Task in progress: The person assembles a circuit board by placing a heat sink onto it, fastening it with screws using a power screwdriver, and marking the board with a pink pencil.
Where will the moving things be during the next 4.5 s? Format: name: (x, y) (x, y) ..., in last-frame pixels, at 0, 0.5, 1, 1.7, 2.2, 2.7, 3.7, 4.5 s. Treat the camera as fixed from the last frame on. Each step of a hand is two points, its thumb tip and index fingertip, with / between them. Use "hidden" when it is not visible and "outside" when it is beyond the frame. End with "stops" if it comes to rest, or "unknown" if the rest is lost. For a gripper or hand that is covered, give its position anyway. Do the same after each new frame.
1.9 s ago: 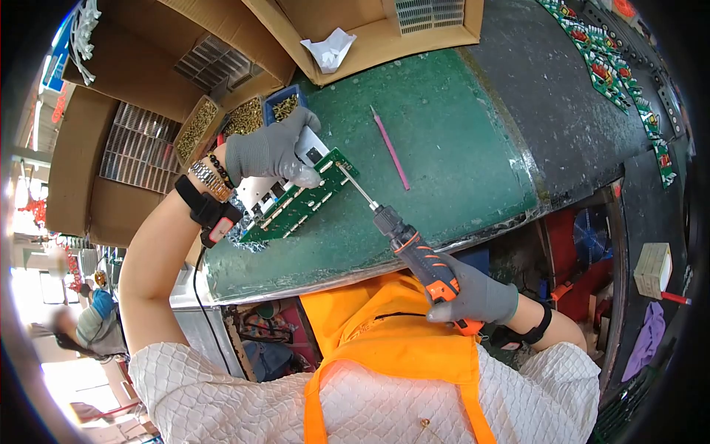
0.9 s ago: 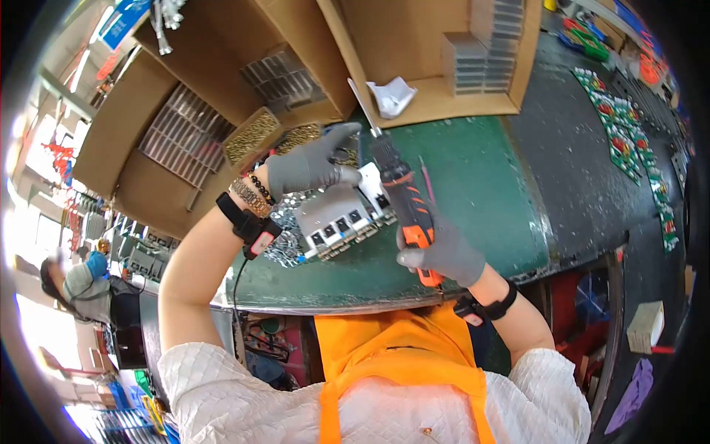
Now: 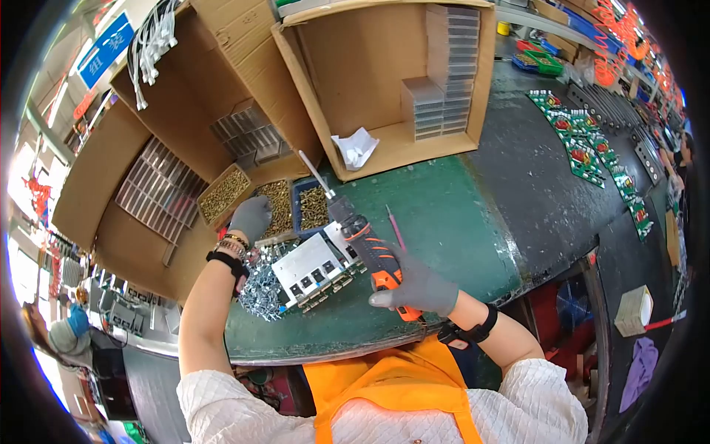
orange and black power screwdriver: (368, 248) (371, 255) (370, 253) (372, 256) (370, 255) (370, 252) (401, 268) (416, 329)
small brass screw: hidden (291, 180) (280, 172) (281, 176) (282, 173) (287, 174) (336, 154) (348, 262)
left hand: (269, 212)/(268, 210) (283, 175)/(290, 177) (272, 156)/(281, 165) (278, 160)/(282, 169) (275, 152)/(281, 166) (282, 157)/(288, 168) (348, 260)/(336, 211) (354, 256)/(353, 212)
right hand: (373, 303)/(372, 250) (378, 305)/(370, 246) (378, 305)/(369, 250) (380, 309)/(371, 249) (377, 309)/(373, 251) (378, 308)/(373, 253) (395, 318)/(405, 260) (423, 375)/(419, 333)

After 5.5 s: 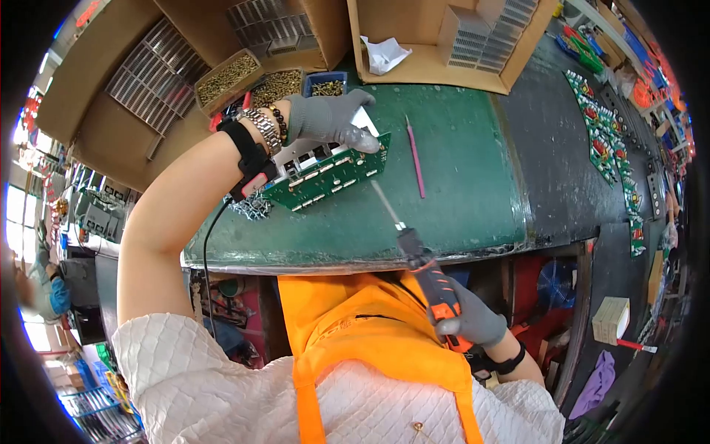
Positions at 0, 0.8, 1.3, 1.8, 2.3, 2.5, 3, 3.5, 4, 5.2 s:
green circuit board with aluminum heat sinks: (324, 166) (346, 199) (342, 202) (342, 206) stops
orange and black power screwdriver: (429, 277) (498, 196) stops
pink pencil: (416, 158) (415, 156) (487, 115) (393, 219) (383, 223) (383, 232) (393, 207) (419, 198) (426, 206) (420, 206)
left hand: (373, 151)/(365, 104) (311, 239)/(314, 166) (329, 233)/(305, 170) (320, 244)/(306, 174) (320, 243)/(307, 177) (320, 246)/(308, 178) (321, 242)/(308, 175) (331, 237)/(308, 177) (337, 243)/(308, 177) (339, 242)/(307, 177)
right hand: (435, 326)/(428, 280) (422, 162)/(412, 154) (510, 97)/(489, 100) (343, 218)/(347, 223) (329, 219)/(346, 227) (328, 223)/(347, 230) (346, 217)/(353, 226) (362, 186)/(365, 204) (359, 191)/(368, 209) (357, 188)/(367, 209)

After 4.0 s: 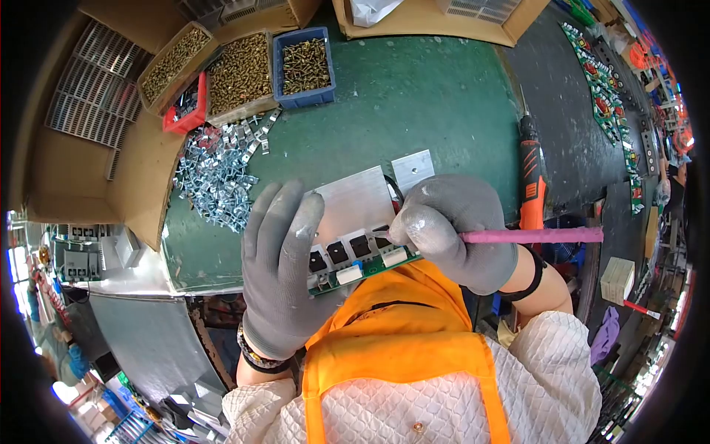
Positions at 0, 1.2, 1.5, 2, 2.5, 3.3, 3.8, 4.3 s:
green circuit board with aluminum heat sinks: (362, 222) (359, 221) (343, 225) (340, 229) (341, 231) (339, 225) (338, 209) (340, 209)
pink pencil: (497, 236) (494, 240) (467, 242) (445, 228) (449, 243) (454, 252) (426, 256) (422, 260)
left hand: (364, 272)/(313, 196) (369, 273)/(311, 197) (360, 291)/(274, 194) (355, 294)/(281, 204) (354, 295)/(283, 202) (349, 283)/(272, 198) (349, 272)/(268, 199) (348, 273)/(273, 200)
right hand: (406, 224)/(410, 235) (410, 231)/(410, 237) (346, 241)/(339, 243) (325, 239)/(324, 234) (319, 259)/(330, 252) (320, 262)/(346, 254) (292, 289)/(320, 283) (289, 297)/(322, 284)

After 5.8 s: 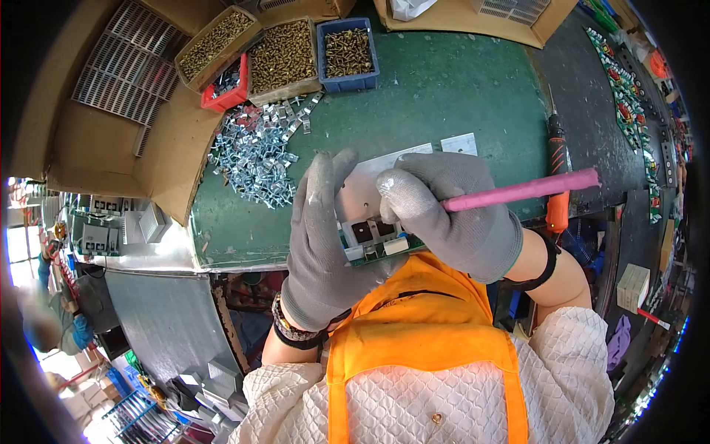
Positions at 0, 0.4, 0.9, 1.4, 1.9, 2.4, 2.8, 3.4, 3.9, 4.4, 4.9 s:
green circuit board with aluminum heat sinks: (375, 200) (373, 200) (383, 199) (412, 227) (404, 140) (404, 140) (404, 140) (404, 140) (404, 140) (413, 136) (416, 135)
orange and black power screwdriver: (558, 166) (558, 166) (558, 166) (558, 172) (579, 179) (561, 249) (455, 276) (464, 279) (477, 289) (472, 268) (468, 261)
pink pencil: (490, 196) (489, 199) (513, 212) (508, 106) stops
silver metal clip with screw: hidden hidden hidden hidden hidden hidden (380, 197) (399, 201) (416, 195) (423, 166) (423, 166)
left hand: (396, 248)/(325, 155) (397, 248)/(324, 155) (408, 249)/(322, 150) (403, 273)/(353, 206) (402, 216)/(384, 150) (302, 150)/(299, 147) (379, 180)/(386, 181) (397, 191)/(392, 187) (412, 190)/(414, 186) (406, 176)/(424, 126) (407, 171)/(422, 119)
right hand: (379, 188)/(389, 205) (381, 184)/(388, 212) (410, 206)/(399, 202) (548, 153)/(564, 115) (590, 207)/(577, 178) (586, 280)/(538, 252) (469, 340)/(464, 278) (468, 336)/(472, 275) (497, 341)/(471, 305) (479, 315)/(469, 280) (473, 306)/(463, 271)

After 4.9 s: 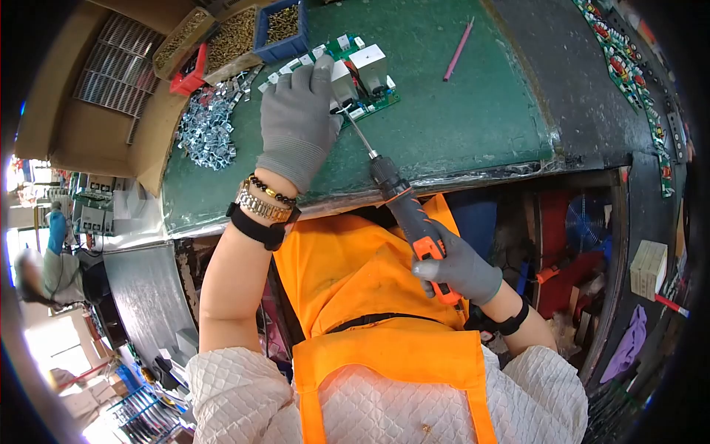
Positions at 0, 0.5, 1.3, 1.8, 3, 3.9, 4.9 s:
green circuit board with aluminum heat sinks: (342, 84) (342, 84) (341, 84) (341, 84) (342, 84) (307, 100) (307, 100)
orange and black power screwdriver: (410, 216) (407, 217) (402, 214) (401, 214) (400, 212) (389, 238) (358, 255)
left hand: (329, 117)/(325, 59) (331, 109)/(325, 60) (330, 107)/(324, 60) (328, 109)/(327, 59) (318, 95)/(322, 66) (229, 152)/(225, 151) (245, 155)/(254, 142)
right hand: (414, 270)/(410, 231) (410, 273)/(409, 232) (409, 273)/(401, 235) (406, 275)/(400, 234) (406, 273)/(399, 242) (410, 307)/(393, 256) (370, 330)/(375, 261)

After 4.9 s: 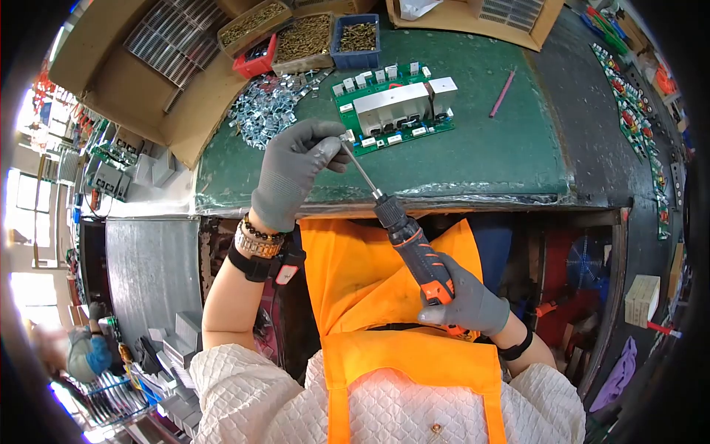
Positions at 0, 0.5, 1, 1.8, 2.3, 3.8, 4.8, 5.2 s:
orange and black power screwdriver: (415, 250) (421, 250) (433, 238) (424, 230) (422, 229) stops
silver metal clip with screw: (343, 140) (343, 141) (384, 130) (384, 128) (384, 128) (382, 130) (384, 131) hidden
left hand: (336, 137)/(343, 129) (340, 146)/(342, 132) (368, 141)/(386, 92) (371, 130)/(386, 83) (370, 131)/(388, 82) (372, 129)/(386, 83) (362, 121)/(387, 84) (363, 118)/(388, 82)
right hand: (418, 320)/(421, 261) (451, 320)/(416, 280) (433, 293)/(436, 251) (431, 283)/(422, 254) (426, 281)/(418, 256) (420, 278)/(414, 250) (418, 280)/(412, 252) (419, 277)/(408, 254)

